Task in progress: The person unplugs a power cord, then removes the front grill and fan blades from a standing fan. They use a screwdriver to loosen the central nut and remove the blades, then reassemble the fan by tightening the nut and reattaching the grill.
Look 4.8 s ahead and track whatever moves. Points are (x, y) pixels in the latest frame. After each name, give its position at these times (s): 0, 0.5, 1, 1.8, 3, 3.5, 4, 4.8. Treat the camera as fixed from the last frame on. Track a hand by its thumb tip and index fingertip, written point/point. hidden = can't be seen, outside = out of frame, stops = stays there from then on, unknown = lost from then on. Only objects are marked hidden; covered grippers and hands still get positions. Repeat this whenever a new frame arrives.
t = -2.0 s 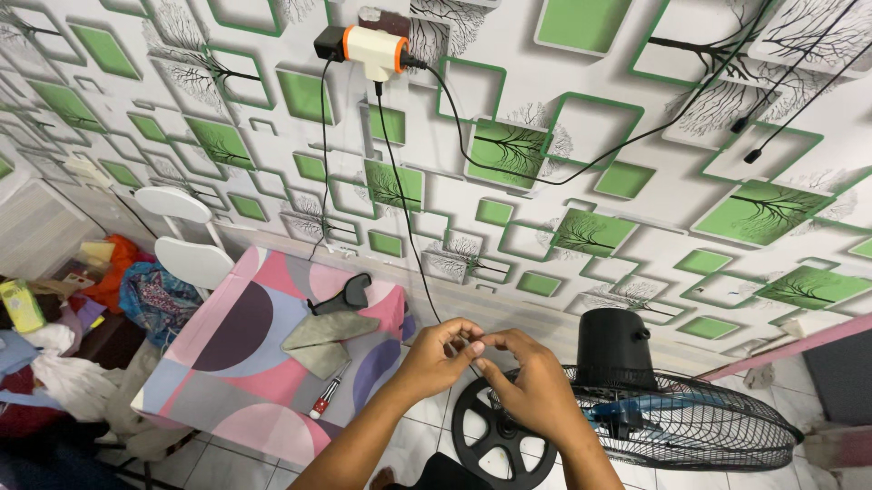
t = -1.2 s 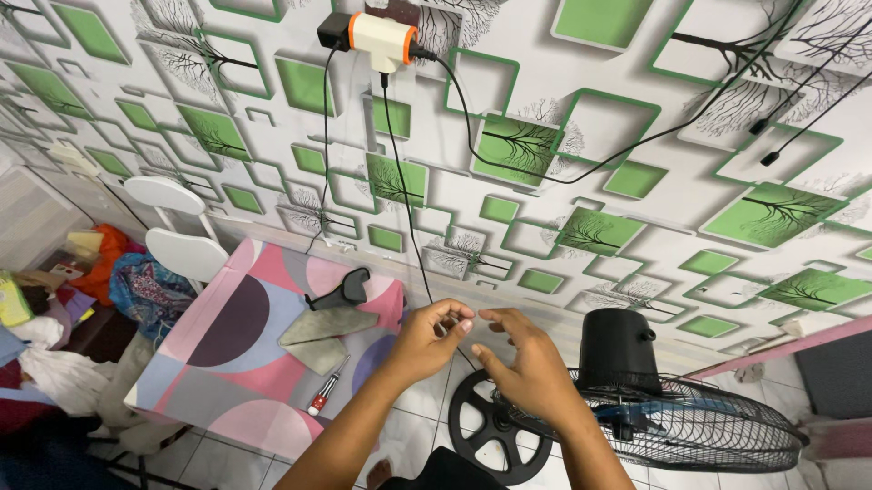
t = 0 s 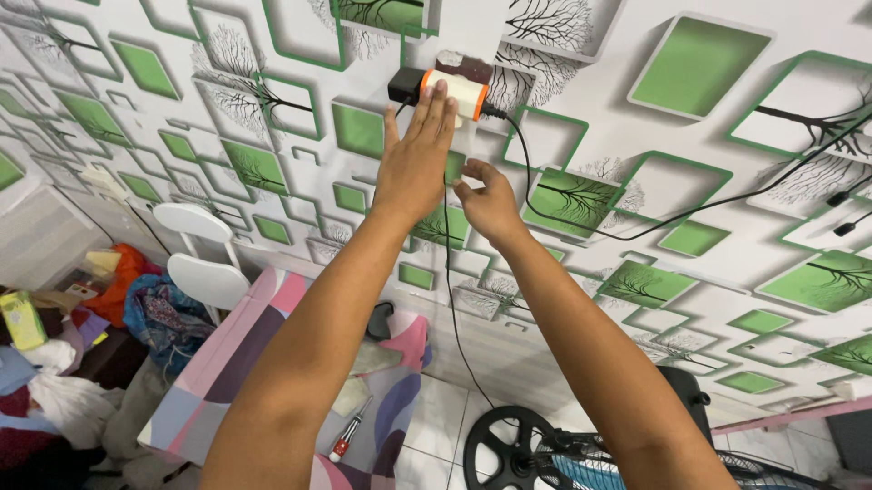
black power cord with plug: hidden hidden (459, 172) outside hidden hidden hidden hidden
black standing fan: (681, 429) (681, 429) (681, 429) (681, 429) (687, 470) (694, 470) (696, 471) outside
left hand: (434, 170)/(450, 100) (434, 143)/(448, 100) (443, 168)/(452, 97) (569, 375)/(570, 375) (714, 466)/(717, 461) (700, 456)/(705, 437) (676, 449)/(670, 431) outside/(641, 483)
right hand: (456, 182)/(467, 162) (437, 144)/(439, 150) (448, 196)/(448, 199) outside/(846, 357) (820, 484)/(788, 475) (828, 485)/(764, 477) (815, 478)/(746, 469) outside

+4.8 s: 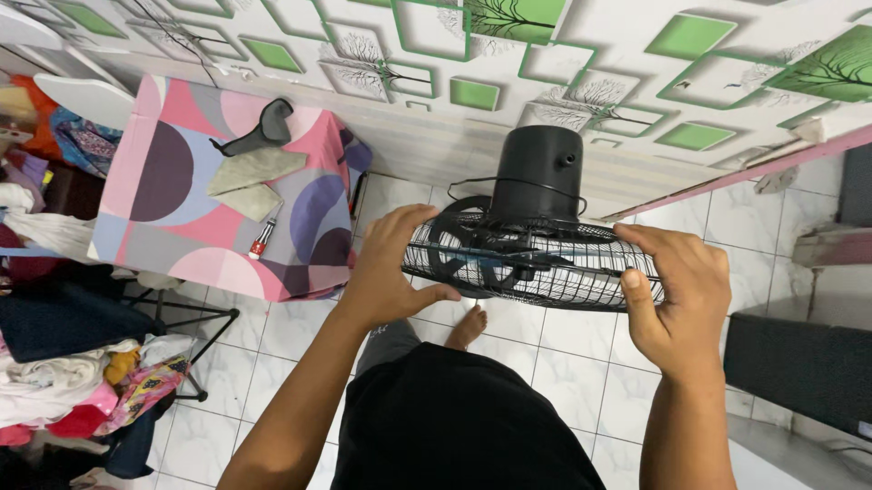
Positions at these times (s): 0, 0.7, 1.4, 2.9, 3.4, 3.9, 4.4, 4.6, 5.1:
black standing fan: (534, 211) (512, 219) (518, 217) (563, 223) (557, 224) (558, 227) (555, 218) (552, 216) (549, 205)
round black wire front grill: (531, 289) (494, 290) (493, 297) (549, 299) (546, 300) (544, 301) (544, 295) (540, 292) (536, 282)
blue fan blades: (520, 259) (514, 256) (520, 244) (527, 244) (524, 246) (525, 248) (523, 243) (521, 241) (516, 234)
left hand: (459, 300)/(432, 212) (462, 295)/(472, 205) (477, 289)/(484, 203) (500, 291)/(508, 214) (497, 292)/(503, 216) (496, 296)/(504, 221) (503, 296)/(510, 222) (503, 296)/(510, 223) (507, 298)/(518, 225)
right hand: (619, 263)/(620, 231) (595, 272)/(602, 265) (577, 277)/(602, 280) (681, 316)/(694, 301) (672, 320)/(686, 307) (671, 320)/(690, 314) (673, 311)/(652, 299) (655, 311)/(637, 295) (617, 293)/(605, 284)

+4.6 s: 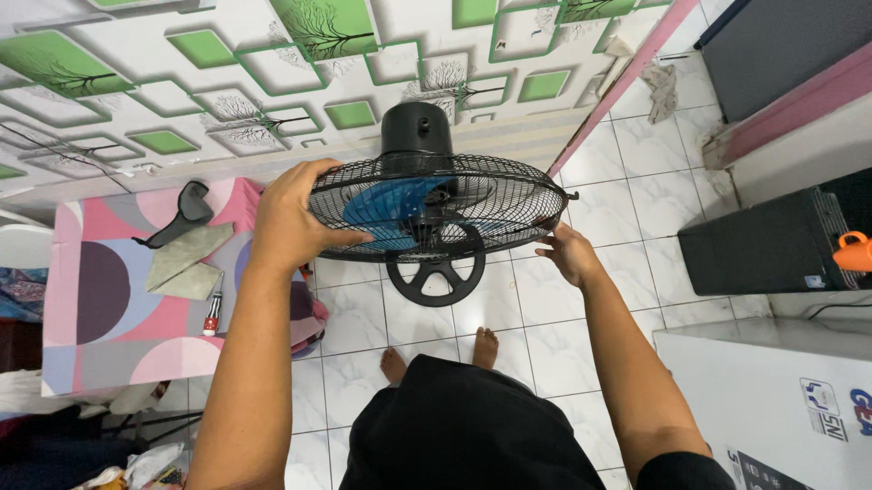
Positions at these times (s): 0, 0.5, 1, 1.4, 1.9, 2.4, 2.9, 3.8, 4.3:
black standing fan: (418, 169) (420, 164) (424, 165) (423, 167) (424, 167) (412, 165) (379, 172) (334, 184) (378, 176)
round black wire front grill: (433, 238) (435, 235) (434, 237) (433, 238) (436, 239) (433, 235) (403, 243) (361, 261) (399, 256)
blue fan blades: (418, 210) (418, 206) (421, 209) (421, 212) (424, 212) (410, 209) (381, 216) (345, 227) (388, 219)
left hand: (368, 237)/(338, 167) (372, 238)/(344, 165) (376, 234)/(344, 163) (373, 235)/(342, 165) (374, 240)/(347, 169) (368, 244)/(338, 174) (365, 245)/(330, 172) (243, 227)/(234, 197) (283, 244)/(303, 236)
right hand: (555, 224)/(539, 218) (529, 226)/(517, 223) (522, 217)/(516, 227) (524, 219)/(510, 225) (529, 213)/(512, 220) (595, 173)/(588, 169) (395, 186)/(416, 155) (388, 243)/(393, 170) (390, 237)/(398, 171)

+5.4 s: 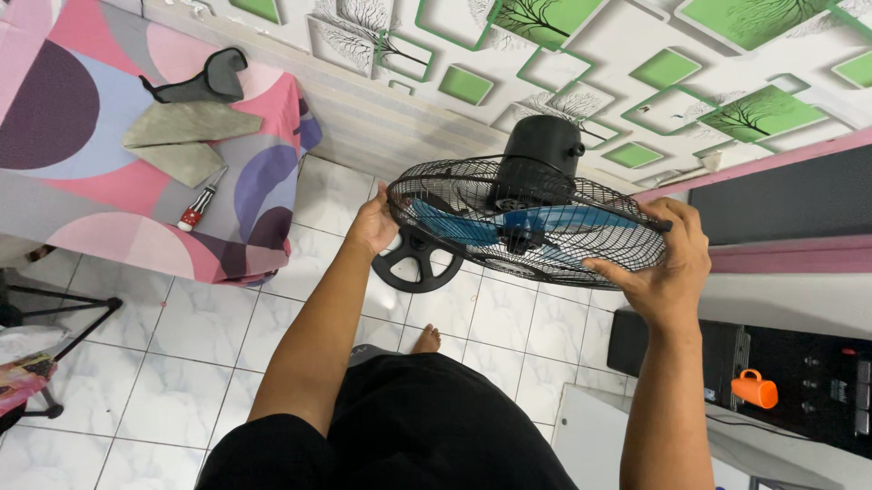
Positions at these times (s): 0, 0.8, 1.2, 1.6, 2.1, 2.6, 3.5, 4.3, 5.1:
round black wire front grill: (520, 260) (524, 262) (537, 268) (541, 268) (538, 271) (535, 279) (528, 294) (502, 333) (337, 368)
left hand: (383, 187)/(391, 184) (383, 187)/(395, 203) (443, 181)/(447, 166) (452, 186)/(455, 171) (448, 182)/(440, 179) (448, 188)/(438, 180) (391, 212)/(383, 182) (328, 228)/(328, 222) (205, 316)/(252, 318)
right hand: (581, 263)/(645, 206) (588, 261)/(649, 212) (588, 263)/(649, 214) (589, 267)/(648, 215) (590, 267)/(647, 213) (590, 275)/(646, 218) (571, 322)/(662, 311) (599, 343)/(639, 359) (505, 319)/(497, 359)

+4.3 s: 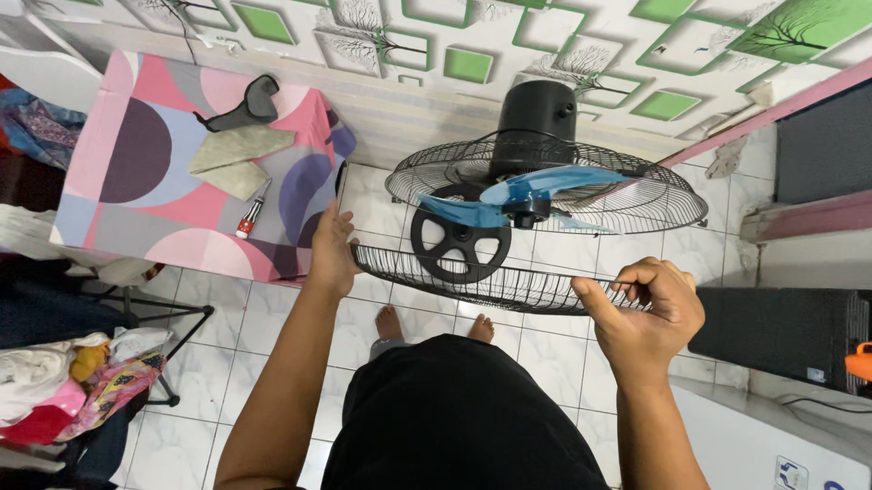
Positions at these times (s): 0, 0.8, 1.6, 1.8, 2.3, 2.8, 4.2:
round black wire front grill: (497, 289) (342, 329) (255, 296) (247, 288) (224, 267) (165, 236) (139, 205)
grey-beige cloth: (237, 159) (237, 159) (237, 159) (237, 159) (237, 159) (237, 159) (252, 183)
black and yellow mask: (251, 105) (251, 105) (251, 105) (251, 105) (251, 105) (251, 105) (279, 132)
left hand: (337, 211)/(343, 210) (244, 298)/(284, 298) (152, 392)/(144, 349) (182, 405)/(153, 366) (138, 381)/(156, 366) (124, 346)/(128, 334) (177, 293)/(175, 294)
right hand: (573, 277)/(619, 290) (470, 260)/(469, 299) (374, 310)/(385, 262) (372, 314)/(380, 279) (352, 249)/(342, 217) (275, 191)/(263, 165) (267, 183)/(263, 174)

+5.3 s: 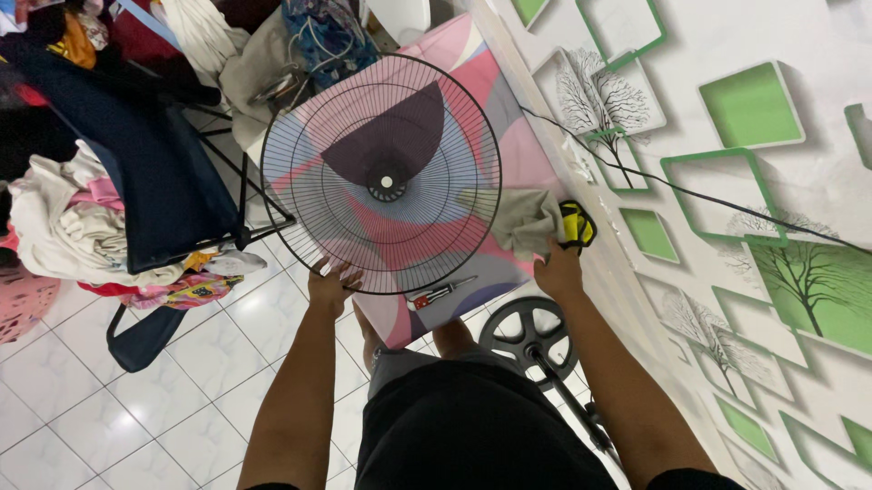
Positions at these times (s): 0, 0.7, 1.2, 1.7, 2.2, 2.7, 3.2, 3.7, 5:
round black wire front grill: (386, 181) (427, 168) stops
grey-beige cloth: (525, 220) (535, 221) (563, 206) stops
left hand: (341, 267)/(327, 258) (372, 282)/(363, 286) (417, 305)/(411, 295) (492, 361)/(494, 342) outside outside outside outside outside
right hand: (536, 259)/(549, 232) (546, 258)/(548, 240) (539, 308)/(549, 283) (549, 424)/(559, 403) outside outside outside outside outside

